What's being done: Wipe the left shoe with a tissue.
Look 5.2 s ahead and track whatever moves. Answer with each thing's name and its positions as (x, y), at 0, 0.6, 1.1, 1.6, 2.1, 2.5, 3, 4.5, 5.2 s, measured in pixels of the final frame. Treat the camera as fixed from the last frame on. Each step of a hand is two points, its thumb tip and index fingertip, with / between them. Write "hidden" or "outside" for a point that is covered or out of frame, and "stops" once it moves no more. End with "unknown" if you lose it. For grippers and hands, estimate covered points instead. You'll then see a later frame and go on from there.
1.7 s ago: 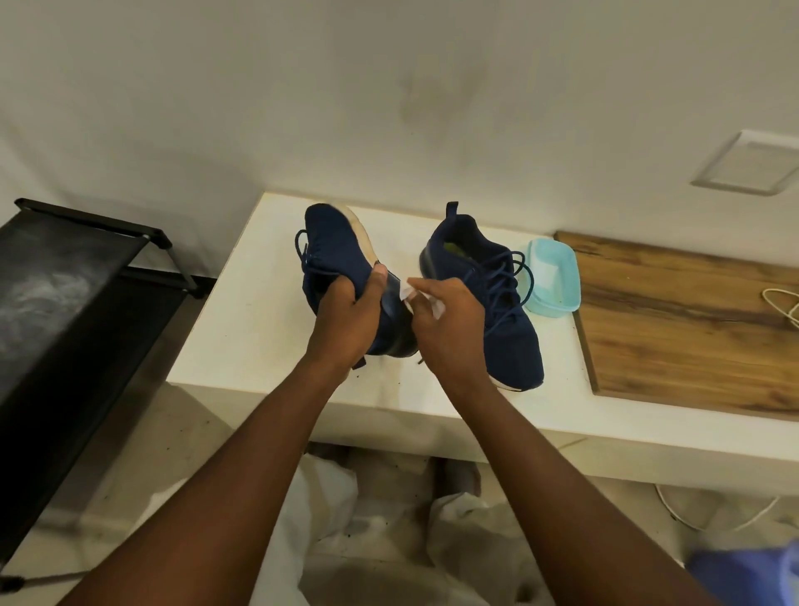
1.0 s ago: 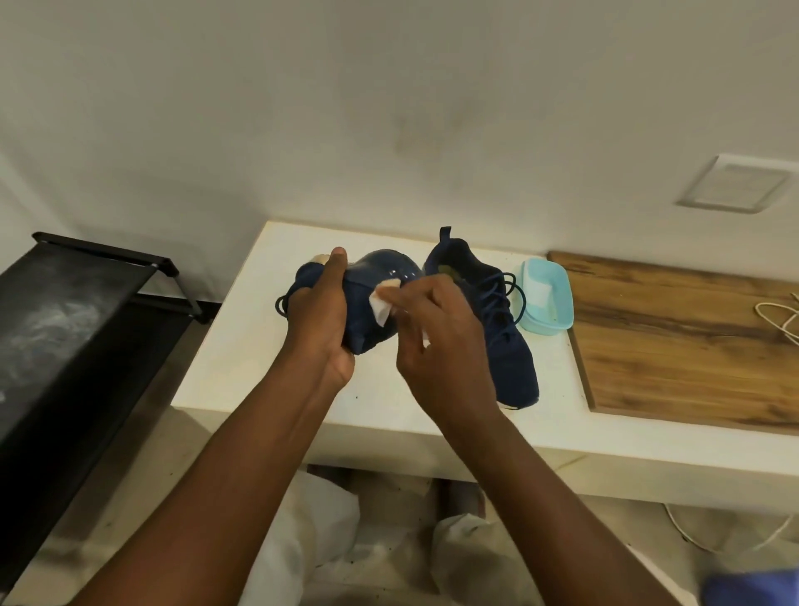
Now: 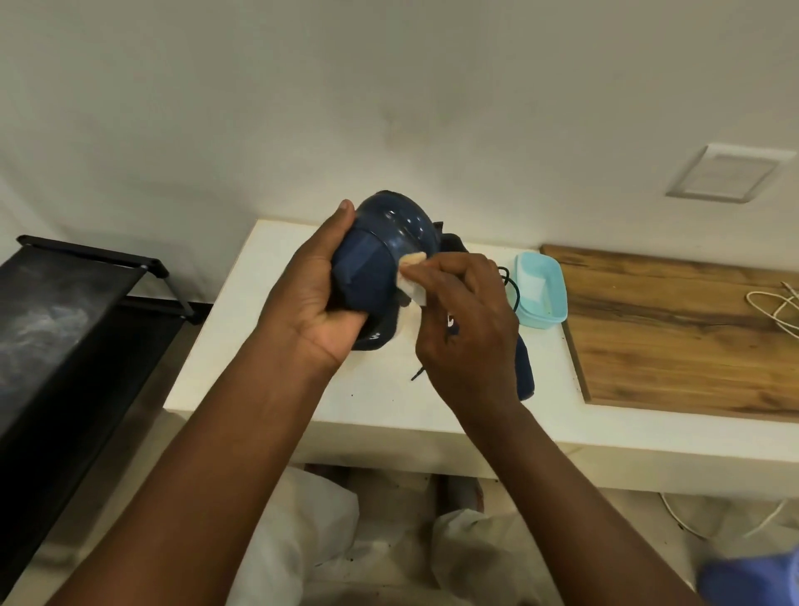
navy blue sneaker: (376, 265) (378, 258) (379, 281) (369, 292) (372, 294) (372, 294) (371, 295) (340, 322) (358, 314)
crumpled white tissue: (412, 276) (430, 248) (434, 264) (422, 250) (406, 246) (416, 246) (425, 229) (401, 329) (387, 288)
left hand: (364, 205)/(380, 218) (411, 233)/(396, 230) (356, 199)/(366, 207) (357, 208)/(364, 218) (366, 213)/(373, 222) (359, 211)/(364, 220) (363, 212)/(363, 223) (335, 275)/(327, 266) (352, 271)/(342, 262)
right hand: (429, 289)/(423, 267) (445, 245)/(441, 224) (452, 263)/(447, 250) (428, 260)/(429, 247) (416, 251)/(410, 246) (433, 258)/(427, 252) (437, 235)/(427, 227) (390, 326)/(381, 321) (384, 286)/(384, 281)

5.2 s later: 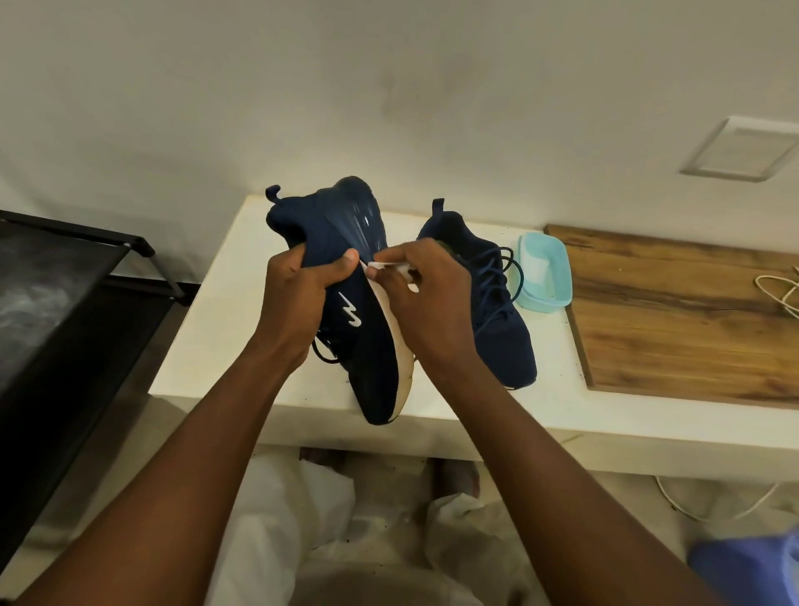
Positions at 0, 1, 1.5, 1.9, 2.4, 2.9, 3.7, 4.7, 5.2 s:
navy blue sneaker: (353, 296) (343, 304) (350, 304) (344, 306) (341, 305) (330, 308) (327, 315) stops
crumpled white tissue: (385, 269) (390, 294) (390, 286) (398, 312) (400, 312) (397, 302) (382, 318) (401, 327) (386, 313)
left hand: (346, 249)/(336, 241) (349, 247)/(333, 245) (355, 242)/(338, 242) (350, 243)/(333, 242) (347, 245)/(332, 246) (320, 246)/(306, 250) (313, 253)/(293, 257) (312, 256)/(294, 261) (309, 259)/(292, 265)
right hand: (381, 267)/(381, 261) (391, 294)/(378, 282) (389, 286)/(377, 274) (400, 309)/(378, 301) (400, 310)/(384, 302) (397, 306)/(382, 295) (383, 314)/(369, 304) (414, 317)/(392, 308) (375, 305)/(371, 298)

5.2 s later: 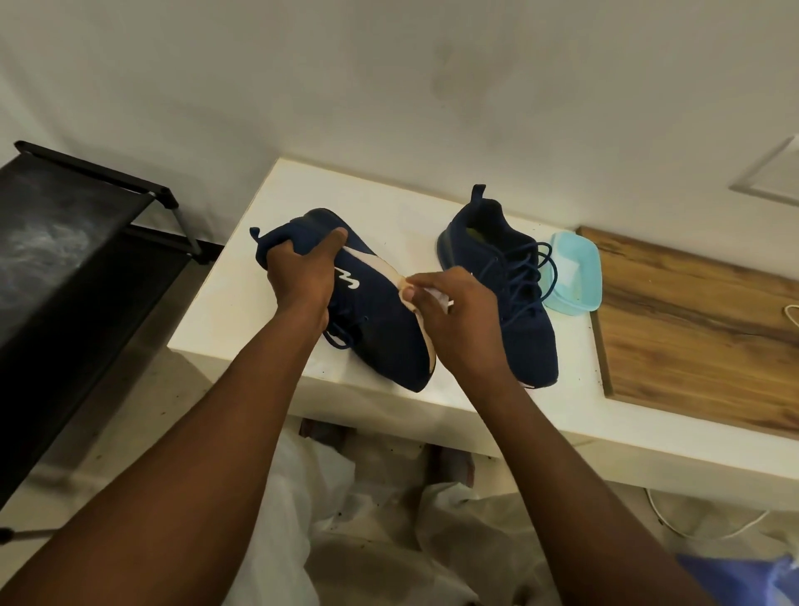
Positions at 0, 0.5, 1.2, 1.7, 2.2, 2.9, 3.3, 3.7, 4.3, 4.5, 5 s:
navy blue sneaker: (356, 295) (357, 294) (357, 296) (355, 294) (366, 301) (364, 314) (370, 304) (386, 291) (376, 284) (365, 277) (367, 268)
crumpled white tissue: (419, 295) (420, 296) (416, 305) (454, 301) (464, 298) (437, 307) (451, 276) (472, 243) (435, 265) (456, 249) (449, 240)
left hand: (344, 230)/(325, 234) (346, 228)/(327, 232) (347, 228)/(328, 230) (374, 248)/(346, 246) (396, 279)/(366, 289) (391, 292)/(388, 295) (405, 284)/(415, 284) (401, 284)/(420, 276) (387, 281)/(407, 267) (380, 269)/(399, 259) (404, 288)/(415, 281)
right hand: (410, 285)/(405, 277) (421, 289)/(418, 291) (414, 297)/(413, 295) (450, 296)/(442, 278) (465, 298)/(451, 286) (443, 318)/(429, 299) (455, 282)/(440, 265) (490, 253)/(472, 239) (437, 267)/(421, 259) (461, 254)/(446, 237) (453, 238)/(447, 225)

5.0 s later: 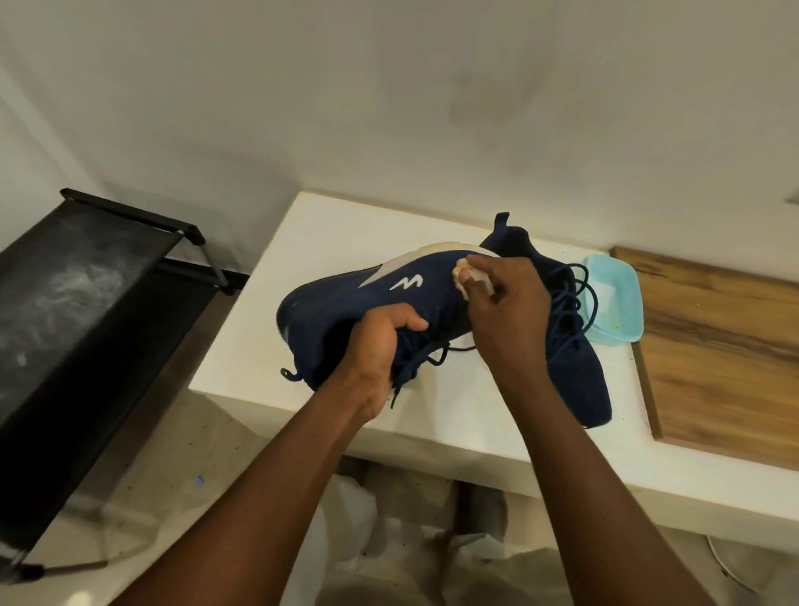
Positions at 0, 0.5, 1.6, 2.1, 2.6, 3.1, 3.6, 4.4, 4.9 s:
navy blue sneaker: (385, 310) (382, 306) (371, 345) stops
crumpled white tissue: (471, 276) (414, 291) (430, 313) (428, 353) (418, 366) (451, 340) (444, 367) (447, 364) (452, 352)
left hand: (425, 329)/(435, 323) (413, 345)/(419, 350) (421, 334)/(429, 323) (387, 402)/(396, 316) (393, 359)/(367, 291) (389, 359)/(381, 335) (434, 391)/(439, 330) (441, 397)/(426, 307) (436, 395)/(414, 293)
right hand: (476, 274)/(469, 260) (425, 288)/(403, 279) (438, 310)/(413, 301) (430, 356)/(415, 342) (421, 378)/(409, 373) (473, 349)/(462, 347) (450, 377)/(446, 363) (451, 370)/(456, 375) (465, 351)/(469, 356)

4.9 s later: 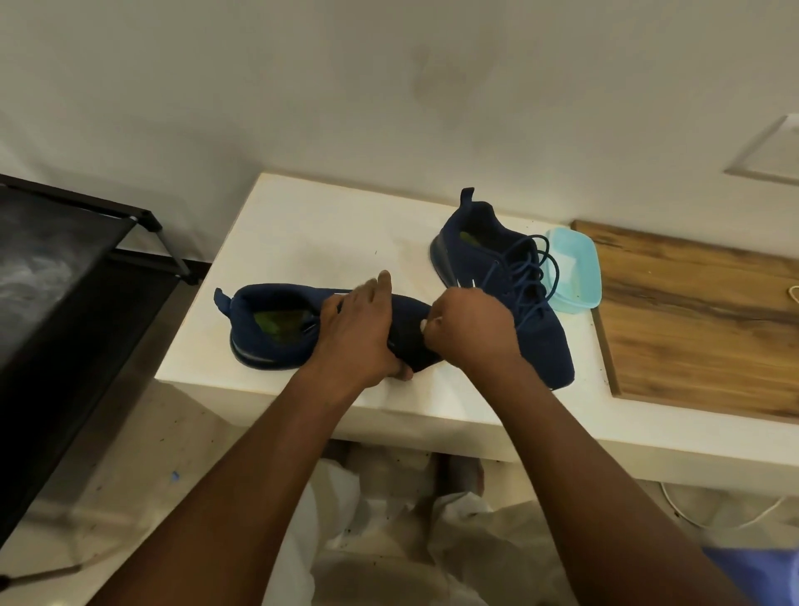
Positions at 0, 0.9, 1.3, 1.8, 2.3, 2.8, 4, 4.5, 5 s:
navy blue sneaker: (343, 327) (341, 332) (338, 330) (349, 327) (346, 321) (337, 314) (334, 312) (342, 319) (344, 322)
crumpled white tissue: (424, 326) (370, 305) (433, 339) (433, 292) (424, 284) (376, 311) (348, 296) (384, 286) (408, 283)
left hand: (410, 369)/(384, 270) (378, 354)/(353, 298) (353, 372)/(356, 291) (373, 316)/(337, 303) (353, 290)/(324, 299) (344, 283)/(320, 298) (338, 245)/(326, 296) (350, 262)/(335, 304) (356, 267)/(341, 308)
right hand: (437, 324)/(441, 329) (373, 315)/(356, 303) (436, 346)/(429, 333) (435, 300)/(434, 302) (433, 294)/(425, 289) (383, 321)/(376, 314) (361, 312)/(349, 302) (402, 294)/(385, 287) (422, 294)/(410, 289)

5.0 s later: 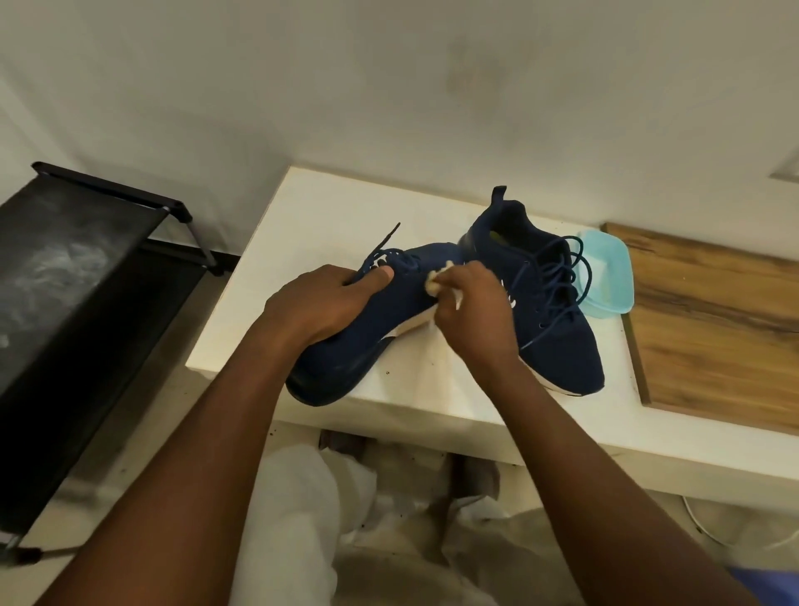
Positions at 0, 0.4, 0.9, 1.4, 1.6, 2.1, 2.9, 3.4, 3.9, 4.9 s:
navy blue sneaker: (372, 317) (372, 318) (374, 323) (372, 313) (369, 313) (373, 321) (371, 330) (368, 340) (363, 345) (361, 345)
crumpled white tissue: (437, 281) (424, 291) (416, 310) (359, 358) (395, 332) (438, 290) (424, 267) (416, 293) (405, 303) (420, 296)
left hand: (387, 262)/(368, 303) (389, 264)/(376, 305) (396, 274)/(377, 315) (387, 259)/(379, 301) (389, 255)/(381, 297) (406, 289)/(390, 305) (405, 330)/(411, 271) (389, 362)/(406, 319) (384, 366)/(402, 329) (381, 368)/(397, 331)
right hand: (450, 293)/(439, 287) (437, 300)/(428, 294) (424, 318)/(415, 310) (367, 374)/(363, 365) (398, 342)/(395, 334) (443, 296)/(440, 296) (431, 288)/(416, 279) (424, 300)/(408, 300) (417, 313)/(402, 317) (437, 302)/(429, 297)

